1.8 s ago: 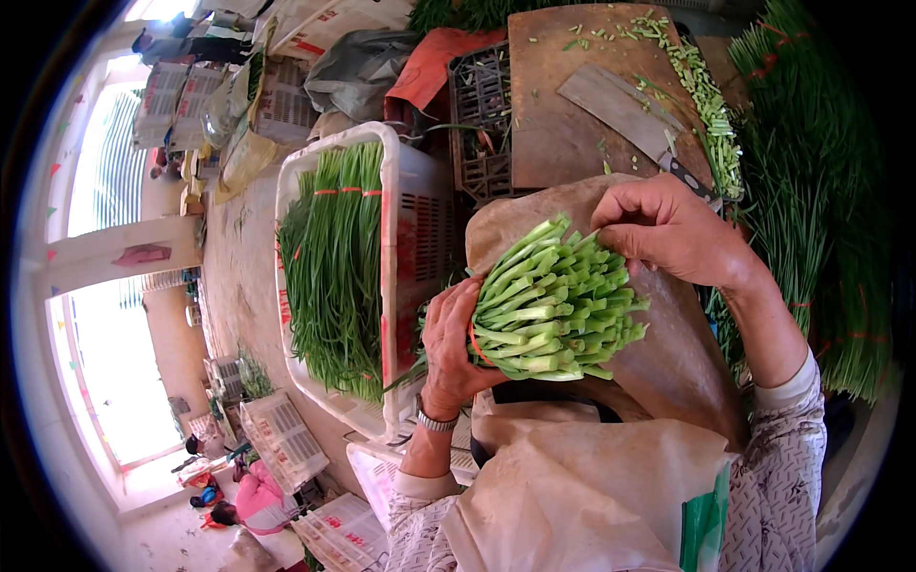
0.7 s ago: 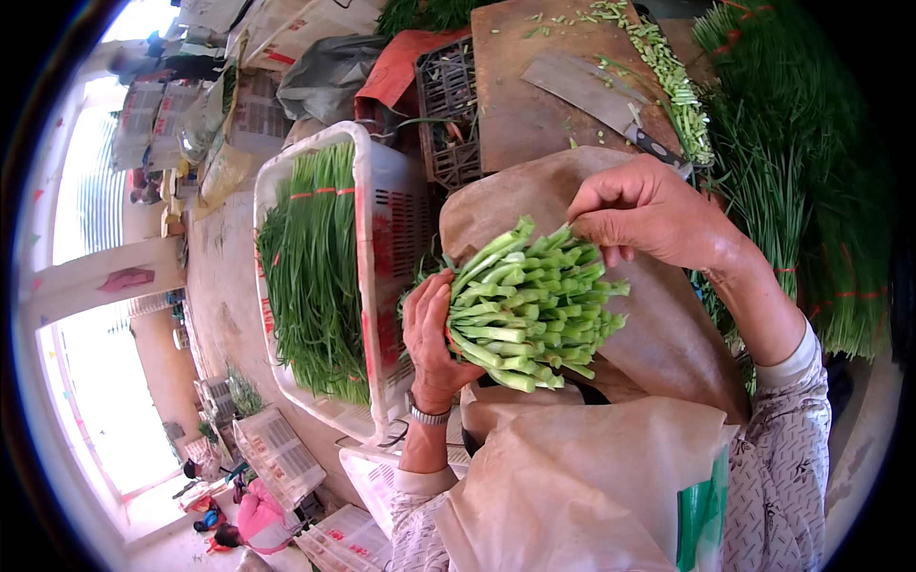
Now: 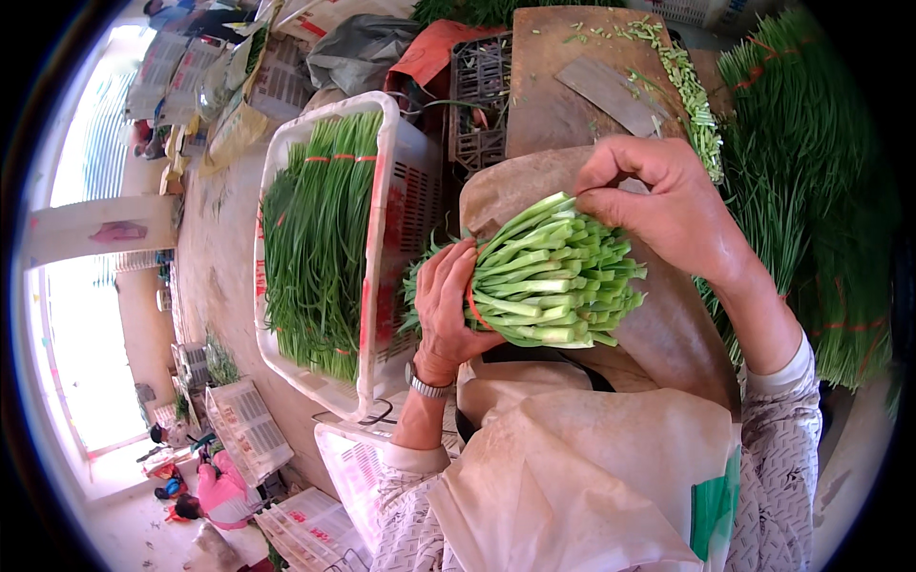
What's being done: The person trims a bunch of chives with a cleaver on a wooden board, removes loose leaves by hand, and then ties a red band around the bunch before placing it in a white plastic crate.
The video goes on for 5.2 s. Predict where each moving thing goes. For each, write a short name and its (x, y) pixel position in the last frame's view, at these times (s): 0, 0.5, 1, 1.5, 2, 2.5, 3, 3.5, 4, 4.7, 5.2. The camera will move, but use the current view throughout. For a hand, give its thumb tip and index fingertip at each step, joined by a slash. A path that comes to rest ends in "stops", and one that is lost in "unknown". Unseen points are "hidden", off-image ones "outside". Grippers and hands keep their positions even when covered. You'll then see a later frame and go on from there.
bunch of chives tied with a red band: (532, 279) (525, 259) (526, 247) (536, 239) (515, 248) (318, 99) (566, 222) (555, 239) (585, 259) (563, 273) (557, 298)
single yellow-tipped chive leaf: hidden hidden hidden hidden hidden hidden hidden hidden hidden (637, 222) (621, 164)
left hand: (516, 310)/(469, 249) (505, 308)/(472, 237) (508, 303)/(472, 228) (518, 296)/(481, 218) (525, 290)/(489, 210) (380, 171)/(262, 138) (501, 368)/(485, 322) (496, 273)/(461, 175) (573, 290)/(541, 166) (524, 211)/(505, 150) (603, 201)/(599, 190)
right hand: (591, 193)/(586, 197) (643, 253)/(634, 218) (653, 189)/(653, 182) (661, 223)/(674, 201) (655, 242)/(659, 178) (740, 113)/(707, 60) (571, 347)/(565, 323) (585, 350)/(581, 326) (678, 203)/(683, 184) (668, 204)/(671, 194) (643, 158)/(652, 129)

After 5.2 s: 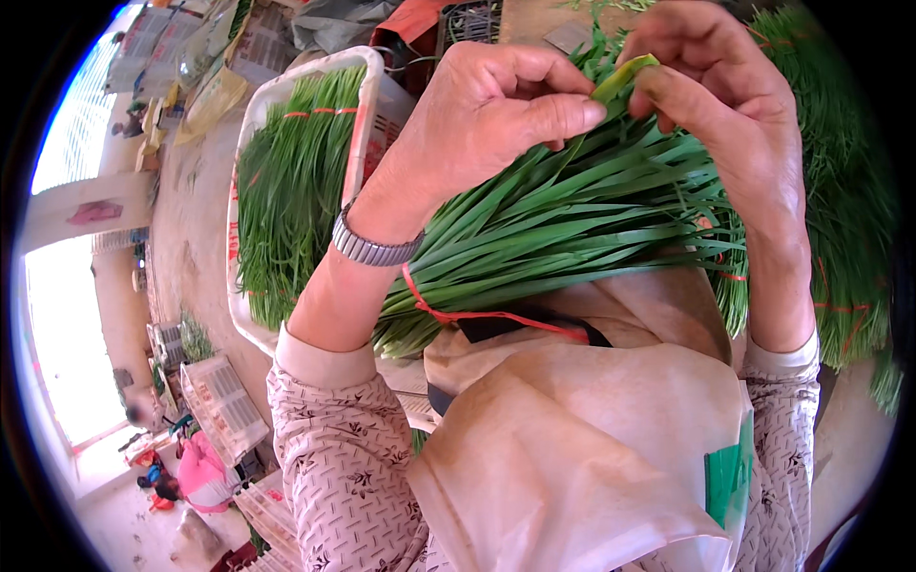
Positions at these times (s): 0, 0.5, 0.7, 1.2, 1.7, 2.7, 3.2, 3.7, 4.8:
bunch of chives tied with a red band: (551, 222) (515, 233) (511, 234) (508, 231) (511, 246) (525, 231) (518, 242) (516, 254) (522, 225)
single yellow-tipped chive leaf: (618, 83) (602, 73) (606, 68) (593, 57) (585, 114) (674, 226) (594, 212) (536, 229) (671, 155)
left hand: (600, 119)/(595, 114) (594, 94)/(590, 90) (589, 91)/(588, 90) (580, 83)/(582, 82) (508, 189)/(497, 80) (473, 322)/(468, 215) (478, 321)/(468, 218) (482, 320)/(470, 222) (475, 310)/(452, 204)
right hand: (642, 73)/(649, 51) (564, 184)/(572, 190) (548, 185)/(567, 197) (545, 207)/(553, 207) (536, 199)/(532, 198) (561, 244)/(562, 244) (578, 249)/(562, 239) (565, 246)/(560, 240) (595, 214)/(602, 214)

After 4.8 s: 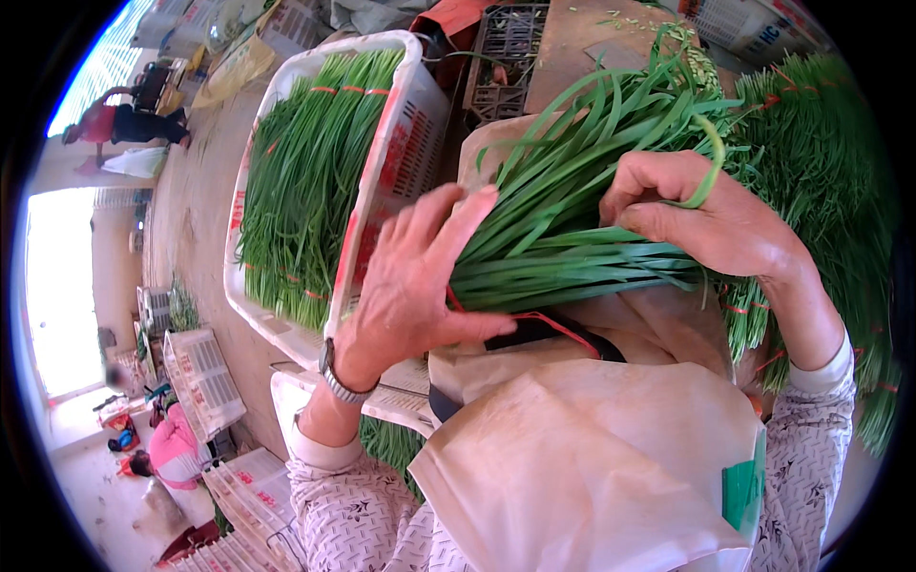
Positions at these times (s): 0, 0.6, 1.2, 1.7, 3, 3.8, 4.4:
bunch of chives tied with a red band: (558, 222) (550, 226) (537, 226) (515, 213) (534, 232) (552, 180) (523, 136)
single yellow-tipped chive leaf: (707, 174) (666, 181) (579, 273) (548, 261) (550, 241) (786, 232) hidden
left hand: (491, 306)/(485, 193) (530, 301)/(543, 274) (525, 306)/(531, 294) (517, 303)/(529, 292) (471, 342)/(449, 238) (475, 239)/(467, 162) (482, 135)/(470, 70)
right hand: (630, 221)/(635, 223) (625, 223)/(622, 220) (597, 273)/(597, 258) (579, 263)/(577, 254) (562, 266)/(574, 254) (758, 238)/(759, 211) (553, 240)/(557, 175)

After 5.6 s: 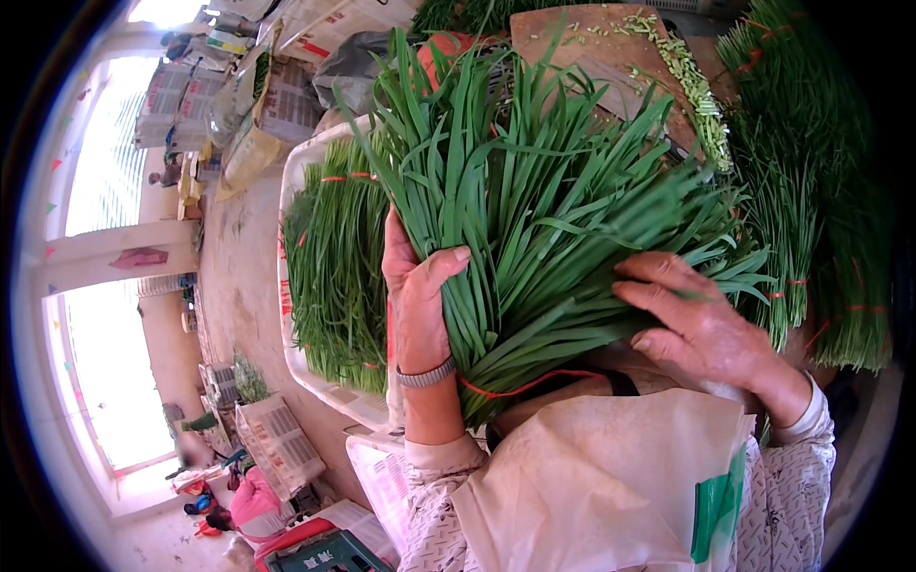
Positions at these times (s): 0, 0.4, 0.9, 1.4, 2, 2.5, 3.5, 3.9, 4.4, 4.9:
bunch of chives tied with a red band: (515, 243) (497, 258) (513, 246) (491, 257) (551, 264) (555, 238) (566, 246) (556, 263) stops
left hand: (462, 252)/(423, 186) (459, 255)/(421, 192) (441, 264)/(396, 202) (463, 252)/(398, 185) (509, 383)/(455, 271) (466, 316)/(504, 250) (466, 330)/(482, 246) (493, 331)/(499, 249) (509, 341)/(488, 252) (479, 349)/(451, 266)
right hand: (637, 349)/(626, 285) (576, 216)/(576, 175) (657, 272)/(656, 227) (539, 316)/(547, 294) (653, 160)/(653, 141) (760, 273)/(766, 199) (787, 204)/(772, 141) (602, 320)/(608, 313) (655, 284)/(654, 278) (798, 305)/(794, 307)

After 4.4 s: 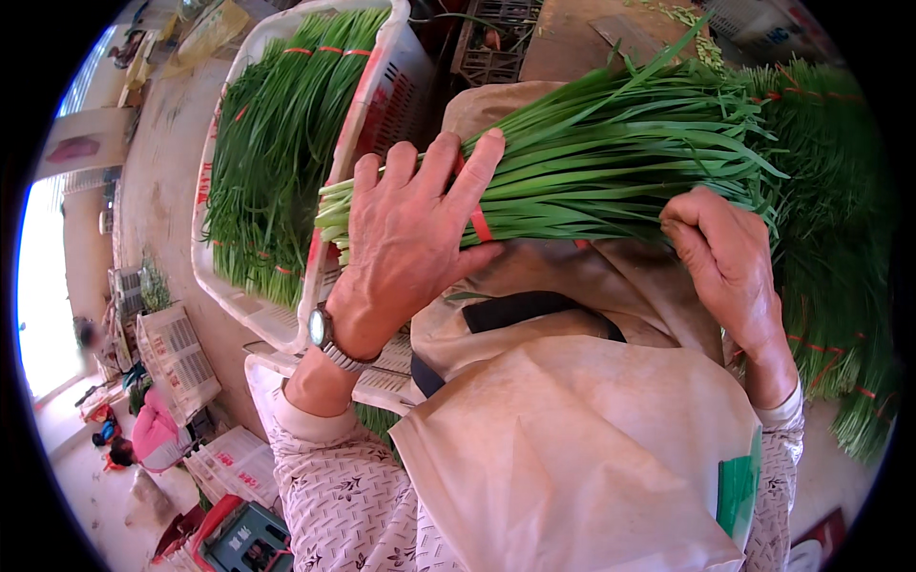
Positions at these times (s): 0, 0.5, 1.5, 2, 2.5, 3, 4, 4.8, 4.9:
bunch of chives tied with a red band: (565, 172) (565, 172) (561, 197) (592, 224) (590, 191) (583, 201) (635, 202) stops
left hand: (477, 254)/(492, 139) (440, 256)/(444, 141) (494, 269)/(477, 98) (482, 296)/(496, 164) (506, 292)/(463, 188) (493, 297)/(454, 249) (543, 281)/(529, 170) (542, 293)/(543, 290) (543, 290)/(544, 285)
right hand: (672, 225)/(675, 218) (766, 302)/(762, 303) (620, 182)/(609, 146) (607, 300)/(610, 264) (586, 261)/(584, 230) (597, 257)/(598, 242) (616, 317)/(622, 316) (555, 323)/(568, 324) (561, 319)/(572, 323)

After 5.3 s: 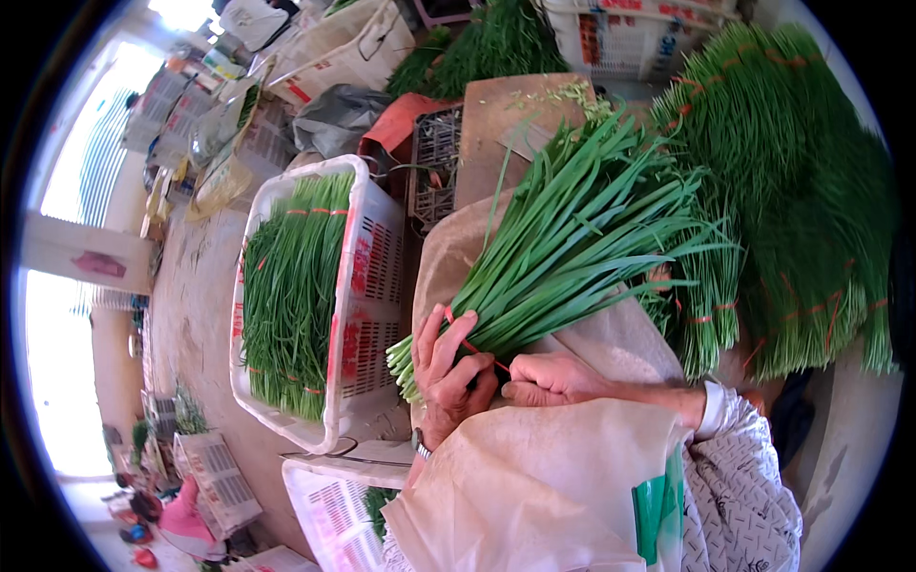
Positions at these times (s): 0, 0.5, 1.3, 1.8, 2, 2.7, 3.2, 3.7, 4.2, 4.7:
bunch of chives tied with a red band: (544, 257) (550, 265) (524, 277) (527, 280) (538, 272) (475, 302) (402, 267) (387, 207) (375, 201) (397, 245)
left hand: (482, 363)/(487, 358) (471, 376)/(452, 284) (453, 376)/(469, 303) (450, 377)/(462, 295) (452, 376)/(469, 298) (474, 326)/(488, 294) (436, 302)/(403, 251) (247, 243)/(267, 202) (243, 271)/(263, 237) (292, 247)/(320, 213)
right hand: (498, 391)/(518, 388) (585, 316)/(597, 302) (568, 214)/(565, 191) (618, 213)/(613, 183) (559, 262)/(547, 250) (539, 312)/(495, 255) (448, 289)/(409, 194) (595, 197)/(583, 167) (594, 226)/(582, 218) (617, 210)/(614, 198)

